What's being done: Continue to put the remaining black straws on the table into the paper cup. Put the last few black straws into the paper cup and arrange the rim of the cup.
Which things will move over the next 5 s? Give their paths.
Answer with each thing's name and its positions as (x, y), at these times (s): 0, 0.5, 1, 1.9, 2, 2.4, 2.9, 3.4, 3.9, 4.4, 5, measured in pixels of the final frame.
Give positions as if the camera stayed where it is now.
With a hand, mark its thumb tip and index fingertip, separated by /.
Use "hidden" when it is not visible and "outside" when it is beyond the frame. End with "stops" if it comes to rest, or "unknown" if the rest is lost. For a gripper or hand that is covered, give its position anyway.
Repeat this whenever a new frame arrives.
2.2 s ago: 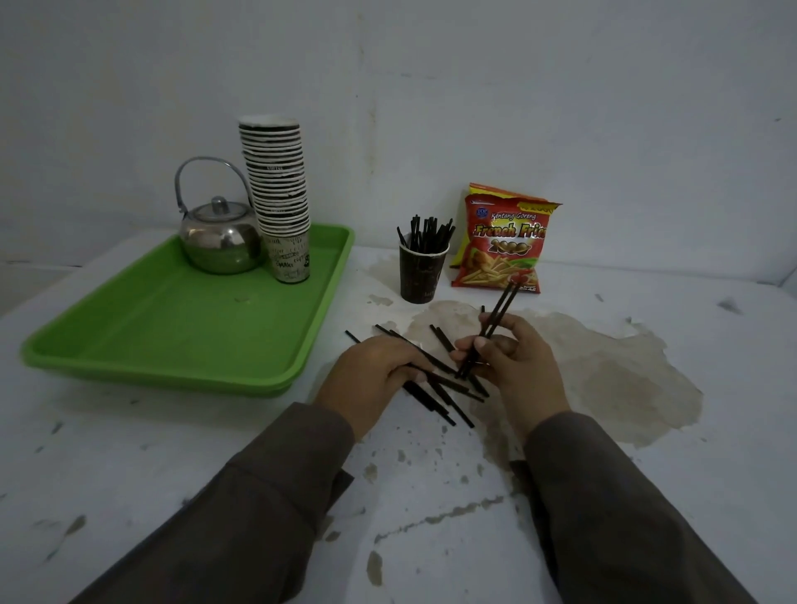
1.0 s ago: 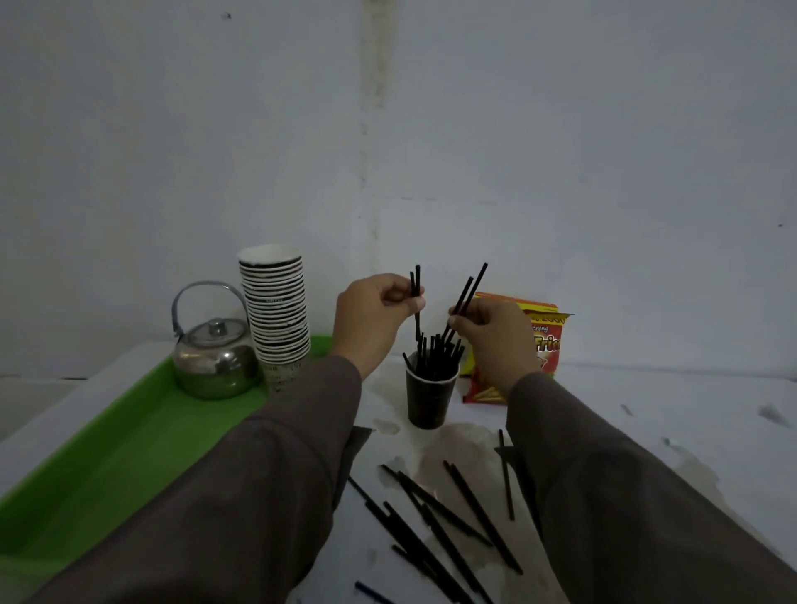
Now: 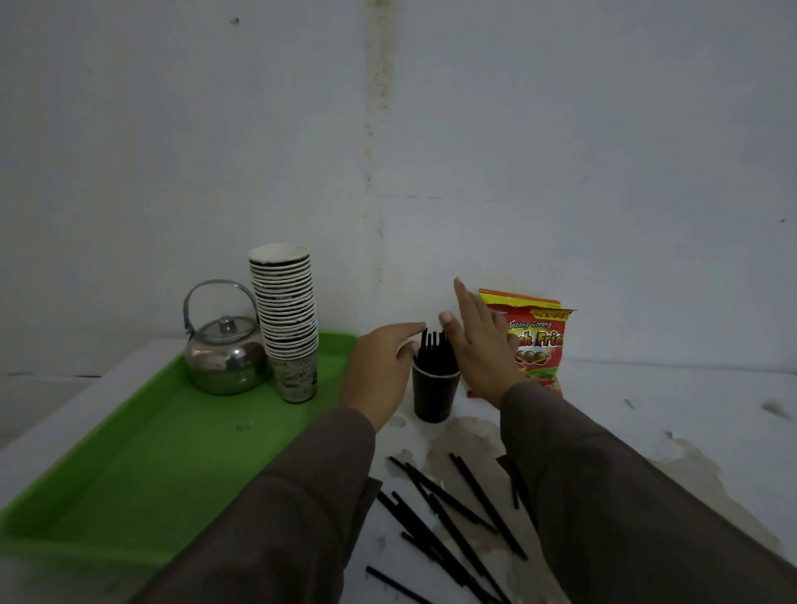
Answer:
small bunch of black straws: (488, 504) (488, 504) (488, 504) (486, 508) (484, 503) (482, 486) (527, 464) (509, 503) (505, 388) (465, 318) hidden
small bunch of black straws: (418, 526) (418, 526) (418, 526) (438, 539) (439, 539) (448, 532) (434, 478) (426, 486) (399, 349) (429, 306) (426, 343)
small bunch of black straws: (513, 486) (513, 486) (508, 459) (576, 538) (576, 538) (576, 538) hidden hidden hidden hidden hidden
left hand: (414, 338)/(423, 317) (437, 509)/(452, 497) (409, 514)/(436, 496) (445, 548)/(453, 534) (446, 547)/(454, 535) (441, 536)/(446, 532) (435, 493)/(442, 492) (428, 495)/(441, 486) (409, 375)/(409, 358) (432, 316)/(432, 310) (430, 342)/(429, 348)
right hand: (443, 311)/(456, 278) (517, 449)/(513, 445) (524, 452)/(521, 455) (515, 505)/(500, 491) (508, 499)/(497, 495) (494, 483)/(490, 482) (522, 460)/(509, 450) (503, 472)/(479, 483) (501, 381)/(489, 386) (453, 318)/(453, 316) (439, 325)/(436, 296)

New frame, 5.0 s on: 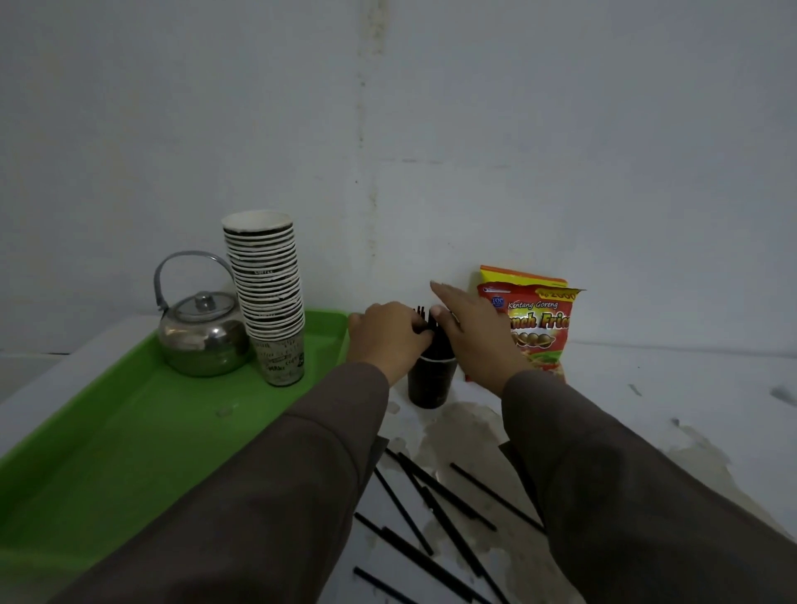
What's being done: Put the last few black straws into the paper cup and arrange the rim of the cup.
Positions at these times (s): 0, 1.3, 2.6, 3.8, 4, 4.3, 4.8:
small bunch of black straws: hidden (555, 467) (506, 460) (532, 479) (514, 378) (479, 247) (445, 291)
small bunch of black straws: (422, 559) (444, 570) (437, 559) (400, 413) (406, 298) (414, 241) (411, 285)
left hand: (427, 324)/(426, 330) (453, 580)/(461, 550) (437, 563)/(465, 555) (400, 439)/(433, 428) (406, 297)/(436, 310) (413, 212)/(432, 210) (414, 268)/(420, 274)
right hand: (437, 305)/(434, 273) (578, 470)/(576, 472) (507, 463)/(492, 448) (530, 431)/(500, 436) (498, 334)/(468, 346) (476, 226)/(463, 226) (437, 299)/(441, 248)

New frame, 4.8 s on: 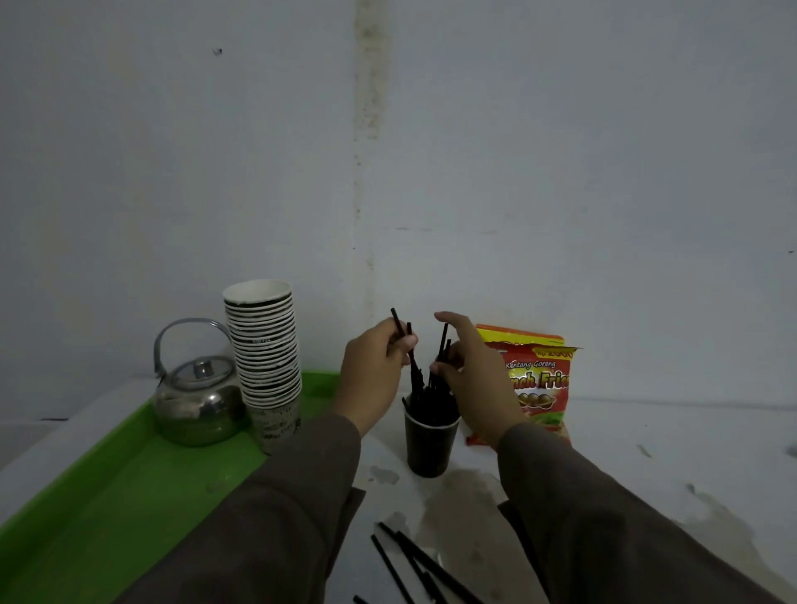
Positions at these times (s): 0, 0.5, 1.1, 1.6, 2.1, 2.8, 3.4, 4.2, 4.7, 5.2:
small bunch of black straws: outside outside outside outside outside outside outside (427, 387) (418, 328) (416, 370)
black straw: (438, 569) (438, 569) (438, 569) (438, 569) (438, 569) (450, 570) (482, 524) (515, 399) (464, 330) (446, 365)
left hand: (409, 333)/(415, 339) (427, 371)/(434, 348) (416, 429)/(435, 405) outside/(440, 590) outside/(429, 584) outside (411, 591)/(427, 593) (434, 401)/(429, 360) (430, 334)/(425, 257) (423, 382)/(431, 342)
right hand: (433, 362)/(435, 313) (441, 371)/(427, 358) (494, 433)/(472, 426) (463, 582)/(446, 560) (460, 582)/(448, 561) (479, 591)/(466, 564) (494, 565)/(488, 556) (502, 406)/(512, 380) (453, 339)/(474, 272) (441, 381)/(442, 340)

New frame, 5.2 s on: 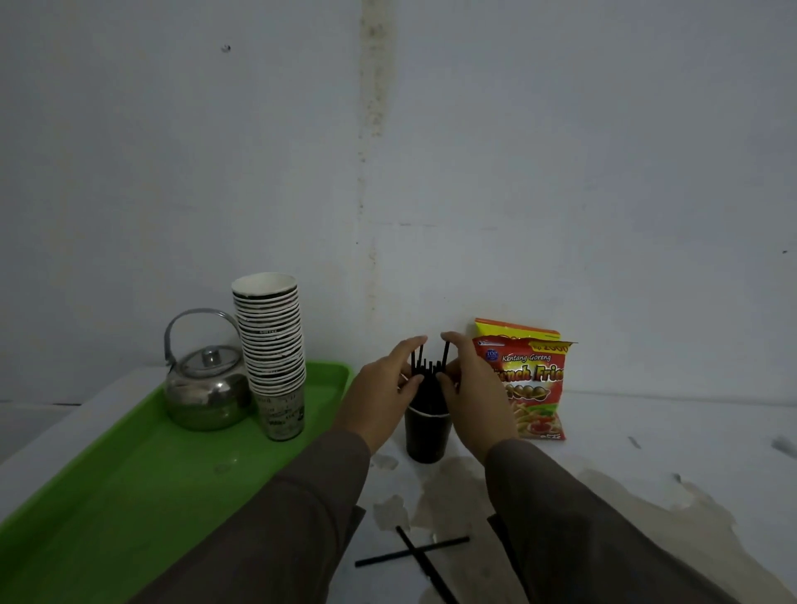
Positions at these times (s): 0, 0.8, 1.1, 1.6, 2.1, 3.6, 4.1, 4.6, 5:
black straw: (412, 550) (412, 550) (412, 550) (420, 557) (412, 557) (410, 349) (417, 351) (422, 380) hidden
small bunch of black straws: (433, 574) (433, 574) (433, 574) (439, 571) (443, 581) (469, 346) (458, 343) (441, 381) hidden
left hand: (422, 373)/(430, 334) (407, 385)/(423, 352) (394, 534)/(414, 491) (407, 552)/(410, 539) (366, 569)/(411, 530) (410, 355)/(420, 292) (417, 355)/(423, 308) (418, 375)/(424, 365) (406, 366)/(417, 355)
right hand: (440, 372)/(441, 333) (489, 368)/(477, 348) (477, 493)/(465, 479) (430, 567)/(440, 560) (438, 584)/(450, 575) (464, 330)/(471, 270) (455, 344)/(470, 300) (449, 372)/(444, 364) (462, 370)/(472, 339)

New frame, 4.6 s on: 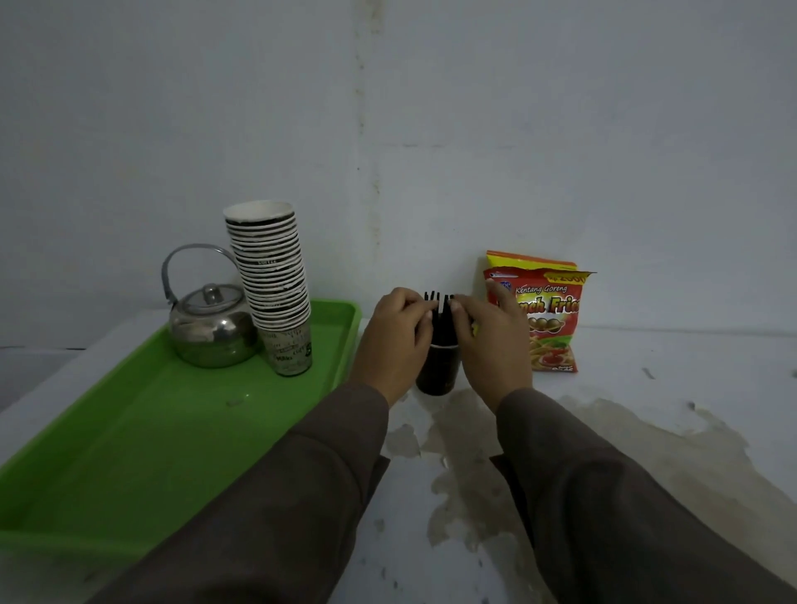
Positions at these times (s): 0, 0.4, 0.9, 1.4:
dark paper cup of straws: (437, 366) (437, 366) (439, 364) (423, 345)
left hand: (427, 307)/(433, 297) (414, 297)/(426, 286) (433, 324)/(434, 301) (420, 336)/(413, 295)
right hand: (459, 303)/(455, 296) (474, 299)/(485, 268) (427, 353)/(450, 312) (411, 342)/(436, 303)

